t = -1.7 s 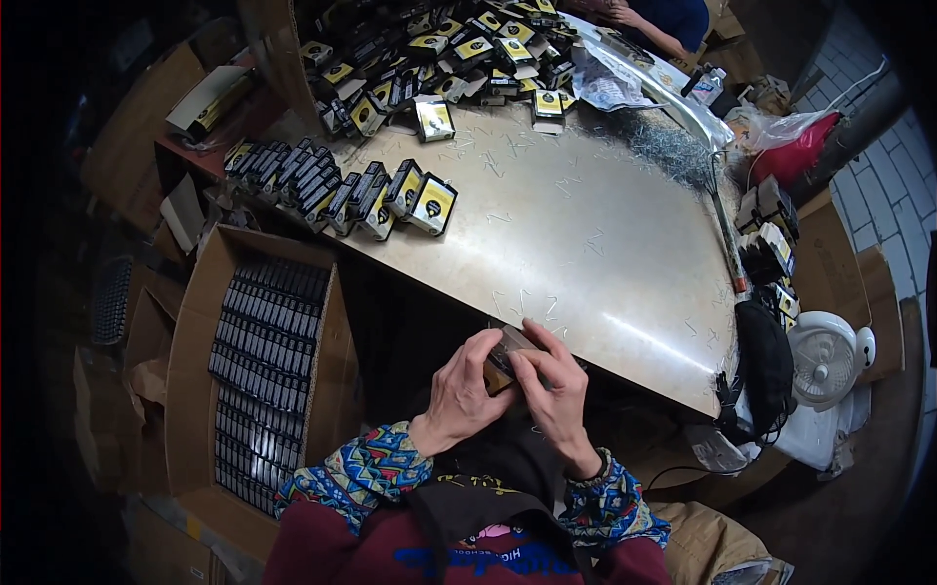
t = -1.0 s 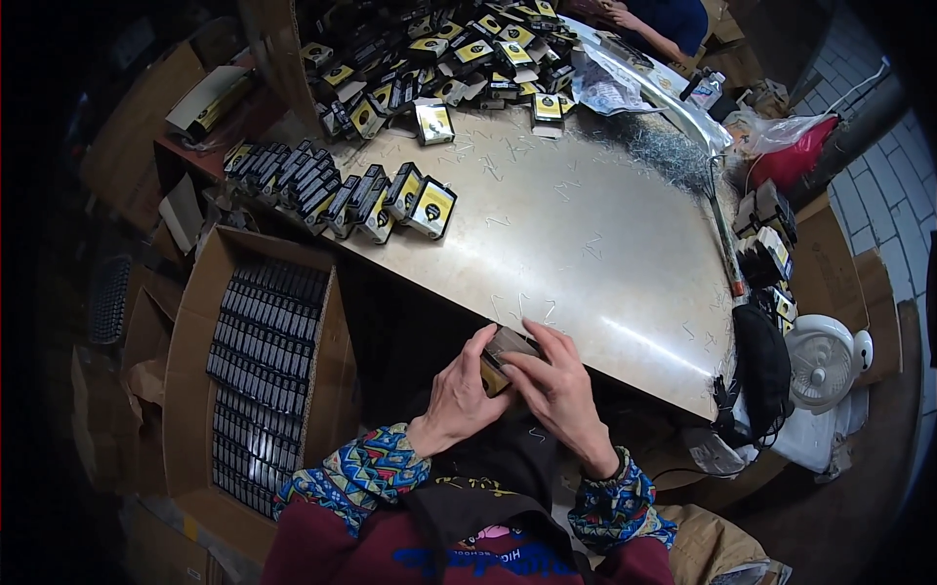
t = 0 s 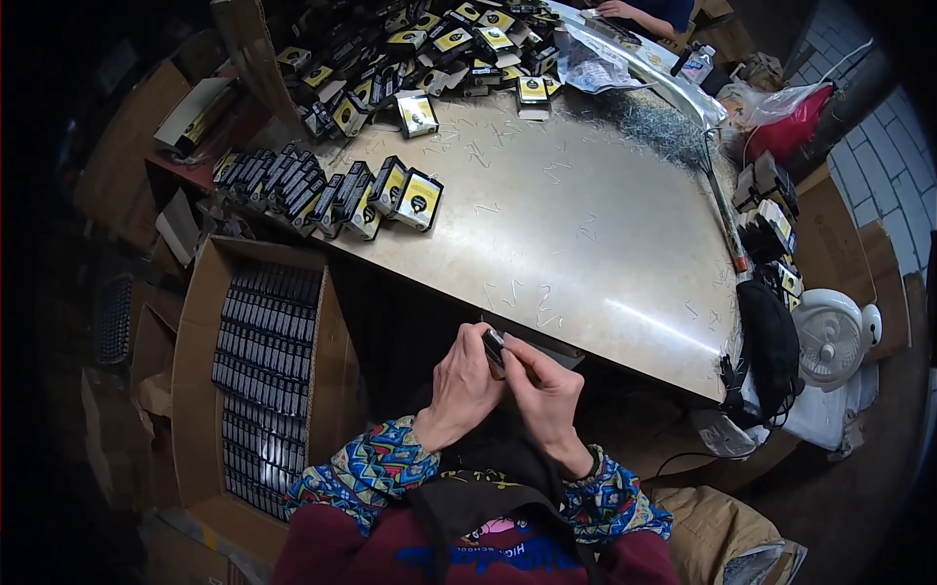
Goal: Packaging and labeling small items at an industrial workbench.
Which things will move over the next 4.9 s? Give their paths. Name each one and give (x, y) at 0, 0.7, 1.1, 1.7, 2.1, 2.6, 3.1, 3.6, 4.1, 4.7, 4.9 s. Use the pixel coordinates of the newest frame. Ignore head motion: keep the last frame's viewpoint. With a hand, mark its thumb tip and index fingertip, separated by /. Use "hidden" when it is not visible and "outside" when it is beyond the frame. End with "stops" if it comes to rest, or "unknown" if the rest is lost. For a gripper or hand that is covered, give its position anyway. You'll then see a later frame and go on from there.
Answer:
black and yellow paper clip box: (495, 351) (429, 228) stops
black and yellow paper clip box: (416, 114) (420, 104) (422, 112) (407, 143) (431, 387) (483, 429) (476, 417) (488, 398) (491, 372) stops
black and yellow paper clip box: (533, 94) (533, 94) (509, 106) (566, 136) stops
bunch of silver paper clips: hidden (584, 161) (534, 144) (544, 221) (573, 267) (528, 328) hidden hidden hidden hidden hidden
left hand: (504, 362)/(485, 325) (407, 136)/(426, 110) (424, 139)/(410, 94) (398, 124)/(406, 134) (430, 370)/(435, 361) (484, 413)/(485, 399) (488, 437)/(472, 396) (499, 419)/(480, 366) (506, 394)/(481, 342) stops
right hand: (506, 356)/(509, 338) (557, 173)/(566, 149) (512, 142)/(520, 119) (519, 226)/(513, 198) (562, 238)/(565, 208) (506, 349)/(511, 315) (496, 430)/(482, 411) (487, 397)/(491, 389) (505, 386)/(507, 368) (511, 385)/(514, 360) (517, 383)/(519, 361)

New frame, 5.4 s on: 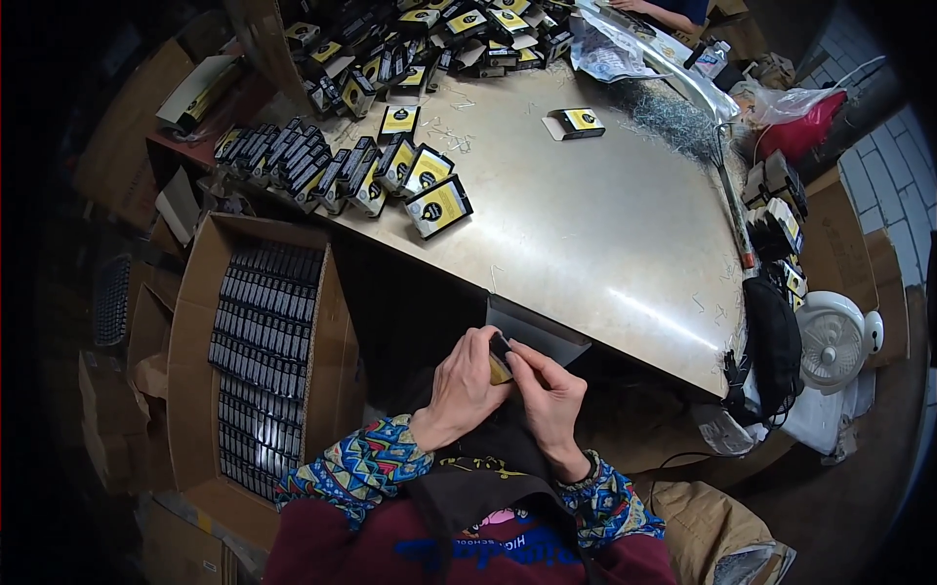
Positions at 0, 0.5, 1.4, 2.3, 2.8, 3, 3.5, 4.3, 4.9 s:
black and yellow paper clip box: (501, 360) (506, 333) (435, 185) stops
black and yellow paper clip box: (398, 123) (398, 123) (413, 120) (535, 238) (528, 235) (519, 235) (494, 270) (436, 357) (484, 413)
bunch of silver paper clips: hidden hidden hidden (693, 210) (702, 259) (678, 237) (642, 252) (608, 239) (533, 244)
left hand: (507, 371)/(493, 327) (522, 353)/(504, 297) (426, 129)/(403, 113) (532, 273)/(529, 211) (527, 259)/(521, 209) (525, 257)/(510, 214) (506, 254)/(508, 241) (427, 328)/(439, 324) (486, 399)/(491, 389)
right hand: (512, 361)/(516, 341) (523, 338)/(522, 319) (472, 154)/(474, 138) (677, 189)/(691, 183) (711, 235)/(729, 237) (684, 214)/(701, 211) (670, 250)/(670, 234) (623, 193)/(634, 182) (509, 258)/(514, 224)

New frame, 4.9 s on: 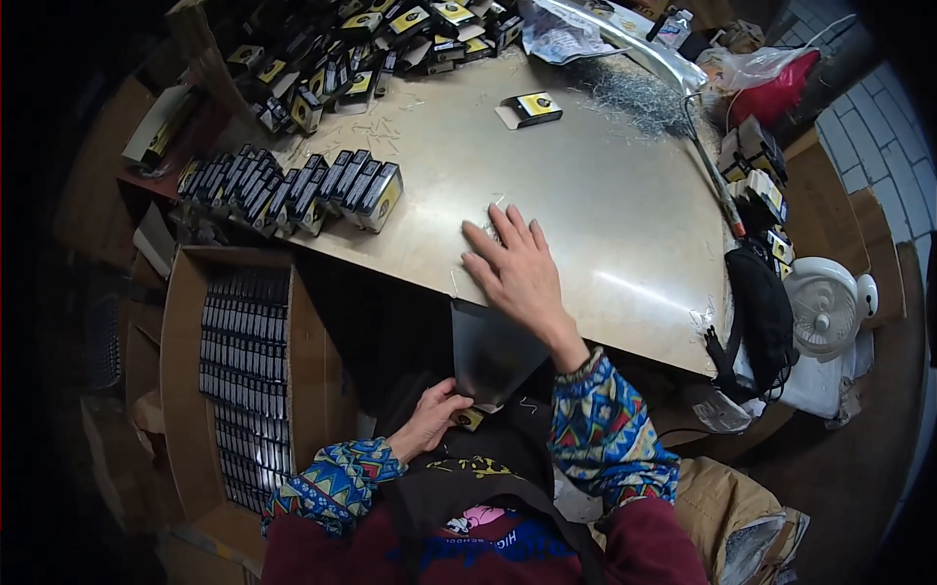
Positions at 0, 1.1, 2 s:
black and yellow paper clip box: (468, 415) (452, 405) (472, 365)
bunch of silver paper clips: (495, 241) (448, 404) hidden
left hand: (469, 401)/(473, 390) (461, 424)/(444, 367) (491, 376)/(467, 330)
right hand: (471, 259)/(474, 223) (485, 397)/(481, 380) (487, 371)/(486, 350)

